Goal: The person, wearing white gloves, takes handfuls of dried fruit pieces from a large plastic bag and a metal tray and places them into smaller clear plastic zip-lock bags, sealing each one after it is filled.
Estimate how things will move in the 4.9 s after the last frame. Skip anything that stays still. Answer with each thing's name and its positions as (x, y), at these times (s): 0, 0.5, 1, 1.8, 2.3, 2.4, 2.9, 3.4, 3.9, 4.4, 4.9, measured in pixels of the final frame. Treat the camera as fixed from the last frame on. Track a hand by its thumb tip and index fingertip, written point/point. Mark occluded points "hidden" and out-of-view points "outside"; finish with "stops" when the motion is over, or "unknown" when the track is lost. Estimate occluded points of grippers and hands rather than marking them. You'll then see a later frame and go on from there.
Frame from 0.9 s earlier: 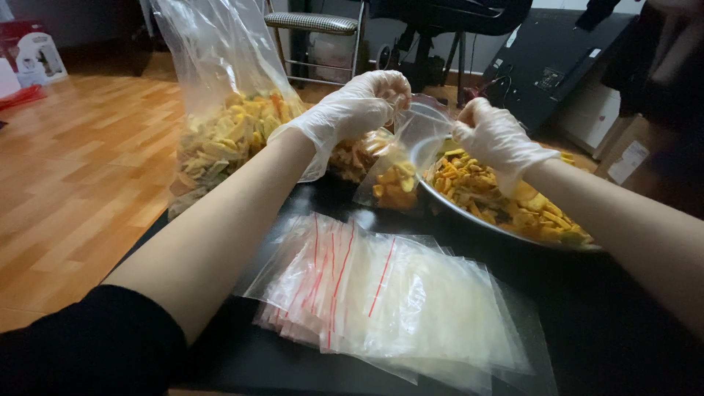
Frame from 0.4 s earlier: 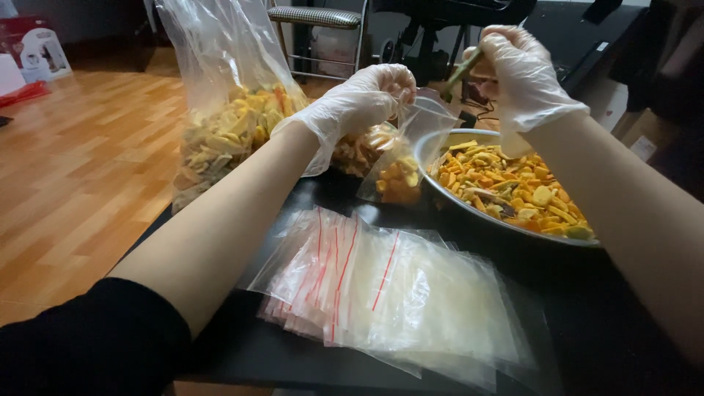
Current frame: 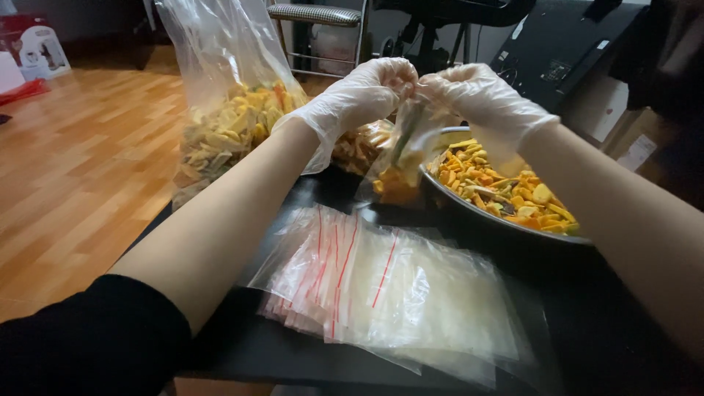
long green dried vegetable stick: (406, 134) (418, 151) (412, 155) (400, 156) (398, 158) (401, 158) (400, 157) (398, 159) (401, 158) stops
yellow dried fruit strip: hidden hidden hidden hidden hidden hidden (464, 86) (409, 129) (407, 128) (409, 130) (414, 132)
handful of yellow dried fruit pieces: hidden hidden hidden hidden hidden hidden hidden hidden (469, 161) (467, 89) (447, 99)
left hand: (409, 95)/(421, 94) (427, 87)/(428, 93) (397, 103)/(416, 101) (386, 109)/(414, 99) (386, 111)/(414, 103) (387, 112)/(415, 102) (398, 102)/(418, 100) (411, 102)/(419, 100) (416, 96)/(422, 97) (414, 101)/(422, 102) (425, 92)/(430, 98)
right hand: (421, 83)/(422, 94) (512, 148)/(518, 154) (461, 106)/(454, 97) (455, 96)/(440, 97) (447, 168)/(439, 158) (442, 168)/(441, 161) (455, 101)/(454, 107) (451, 83)/(443, 99) (473, 169)/(465, 155) (460, 100)/(447, 93) (443, 99)/(428, 98)

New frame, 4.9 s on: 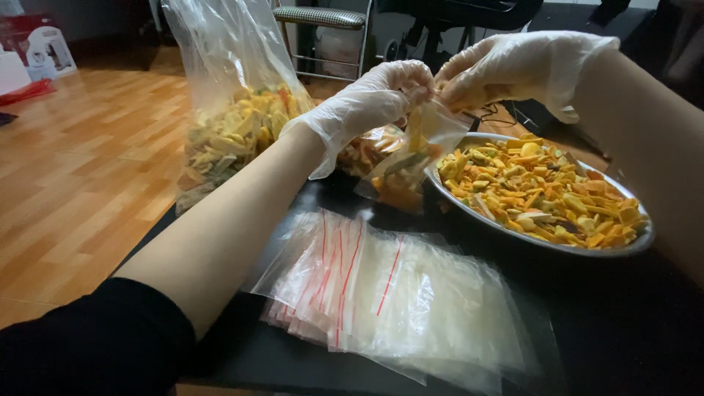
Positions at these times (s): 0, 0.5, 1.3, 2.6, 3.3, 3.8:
small clear zip-lock bag with dried fruit: (412, 156) (410, 153) (406, 152) (407, 148) (405, 150) (414, 138)
handful of yellow dried fruit pieces: (449, 99) (442, 113) (408, 148) hidden hidden hidden
small handful of dried fruit pieces: hidden hidden hidden hidden (468, 91) (434, 110)
left hand: (428, 92)/(433, 98) (421, 100)/(429, 92) (399, 105)/(420, 97) (421, 84)/(424, 92) (413, 89)/(418, 94) (421, 82)/(421, 77)
right hand: (445, 99)/(430, 99) (439, 100)/(428, 93) (446, 181)/(438, 165) (443, 101)/(432, 87) (457, 84)/(452, 84) (457, 72)/(428, 98)

